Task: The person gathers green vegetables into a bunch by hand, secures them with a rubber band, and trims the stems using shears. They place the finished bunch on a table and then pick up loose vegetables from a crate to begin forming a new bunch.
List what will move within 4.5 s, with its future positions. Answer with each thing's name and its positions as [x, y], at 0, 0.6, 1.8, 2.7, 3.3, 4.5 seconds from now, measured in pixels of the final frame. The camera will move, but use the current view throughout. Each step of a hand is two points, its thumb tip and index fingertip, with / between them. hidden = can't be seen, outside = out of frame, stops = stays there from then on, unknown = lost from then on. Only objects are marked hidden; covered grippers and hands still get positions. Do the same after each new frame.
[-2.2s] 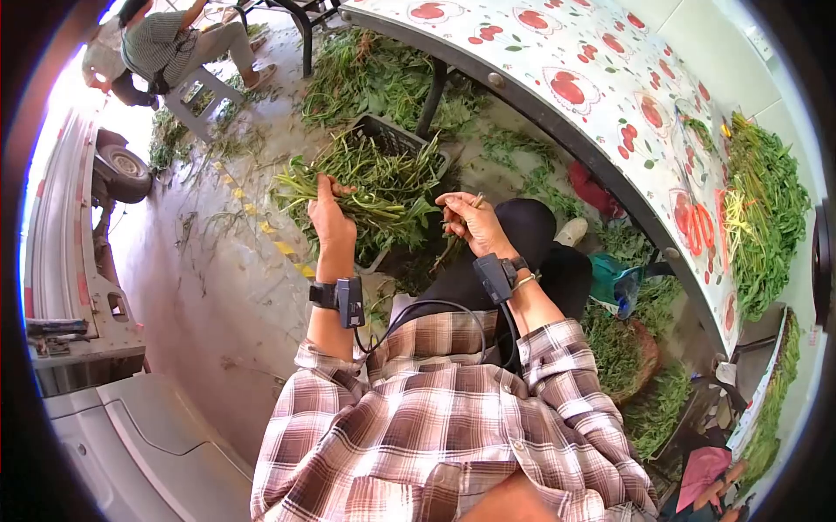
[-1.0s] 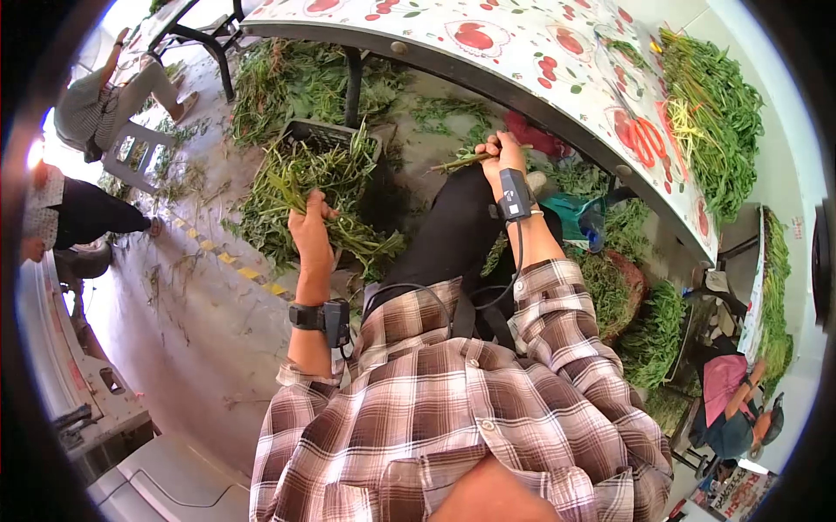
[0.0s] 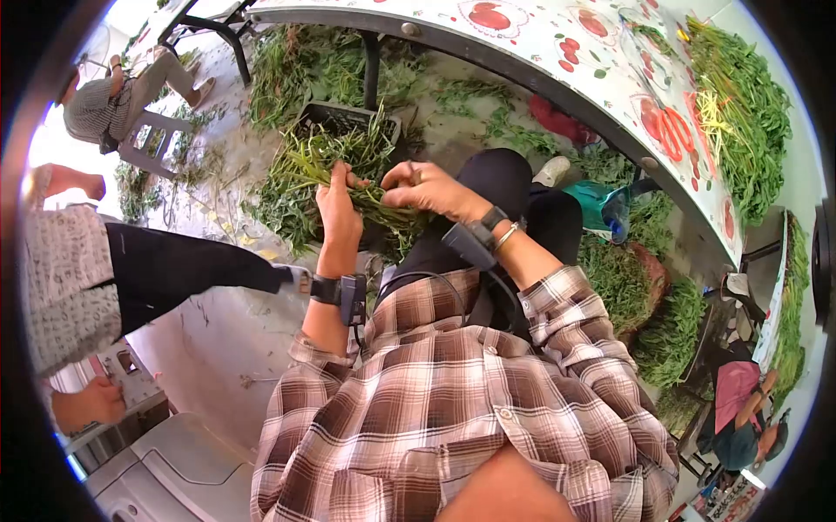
bunch of green vegetable stems: [355, 196] [342, 182] [374, 184] [325, 225] [314, 194] [344, 159]
small handful of leafy stems: [410, 183] [438, 177] hidden hidden [402, 182] [400, 169]
left hand: [339, 162]/[344, 168] [305, 152]/[317, 161] [388, 193]/[390, 179] [332, 206]/[333, 210] [299, 155]/[308, 160] [364, 166]/[362, 160]
right hand: [389, 197]/[386, 192] [419, 162]/[419, 161] [378, 177]/[381, 165] [374, 160]/[374, 164] [373, 160]/[372, 164] [386, 155]/[381, 164]

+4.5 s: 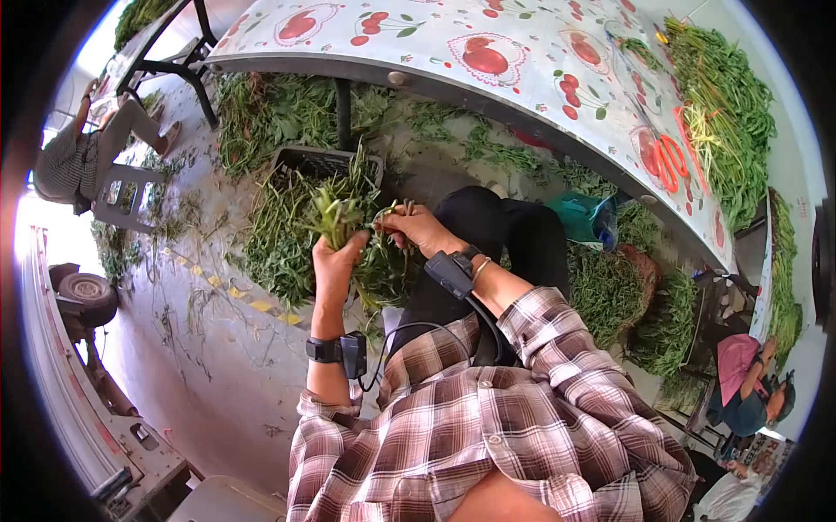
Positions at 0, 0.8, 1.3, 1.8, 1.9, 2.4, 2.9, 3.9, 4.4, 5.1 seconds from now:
bunch of green vegetable stems: [340, 228] [305, 234] [367, 241] [322, 278] [326, 279] [361, 272] [331, 276] [374, 243] [386, 236] [388, 234]
small handful of leafy stems: [397, 228] [403, 247] [401, 243] [399, 238] [393, 244] [393, 237] [400, 236] hidden hidden hidden
left hand: [362, 234]/[358, 227] [322, 232]/[315, 227] [383, 248]/[377, 225] [342, 271]/[340, 269] [346, 273]/[344, 272] [382, 278]/[380, 276] [351, 270]/[354, 269] [383, 247]/[381, 235] [393, 236]/[388, 229] [351, 225]/[350, 203]
right hand: [381, 216]/[377, 224] [378, 239]/[382, 247] [376, 232]/[379, 236] [377, 224]/[377, 229] [372, 231]/[368, 232] [373, 248]/[373, 251] [376, 230]/[372, 233] [375, 227]/[371, 229] [377, 224]/[368, 226] [373, 230]/[371, 231]

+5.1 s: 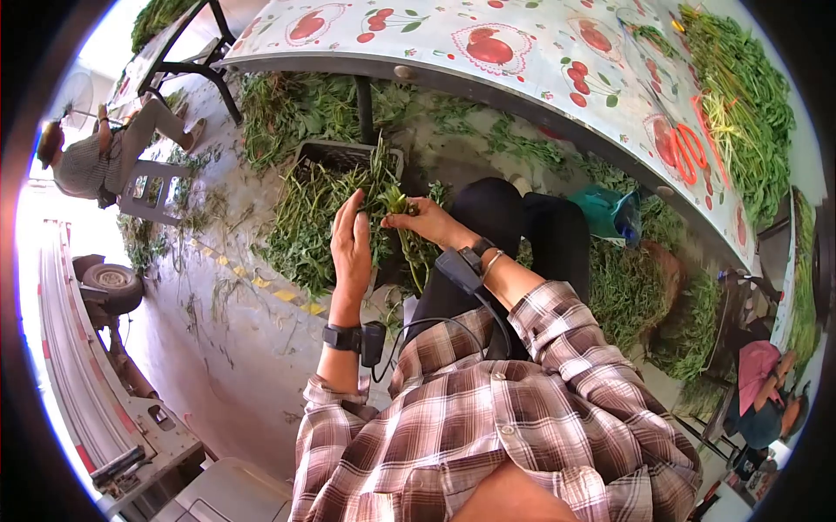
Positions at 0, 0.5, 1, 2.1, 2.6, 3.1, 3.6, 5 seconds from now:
bunch of green vegetable stems: [402, 224] [409, 230] [411, 236] [406, 241] [409, 229] [424, 223] [424, 221] [412, 228]
left hand: [364, 215]/[364, 194] [390, 194]/[406, 190] [393, 207]/[407, 200] [388, 210]/[396, 194] [407, 223]/[374, 187] [440, 246]/[428, 221] [418, 243]/[411, 216] [364, 228]/[365, 216]
right hand: [387, 221]/[386, 221] [390, 232]/[389, 229] [389, 234]/[385, 225] [387, 236]/[385, 231] [393, 218]/[393, 217] [417, 181]/[417, 194] [427, 168]/[427, 188] [412, 179]/[410, 195]

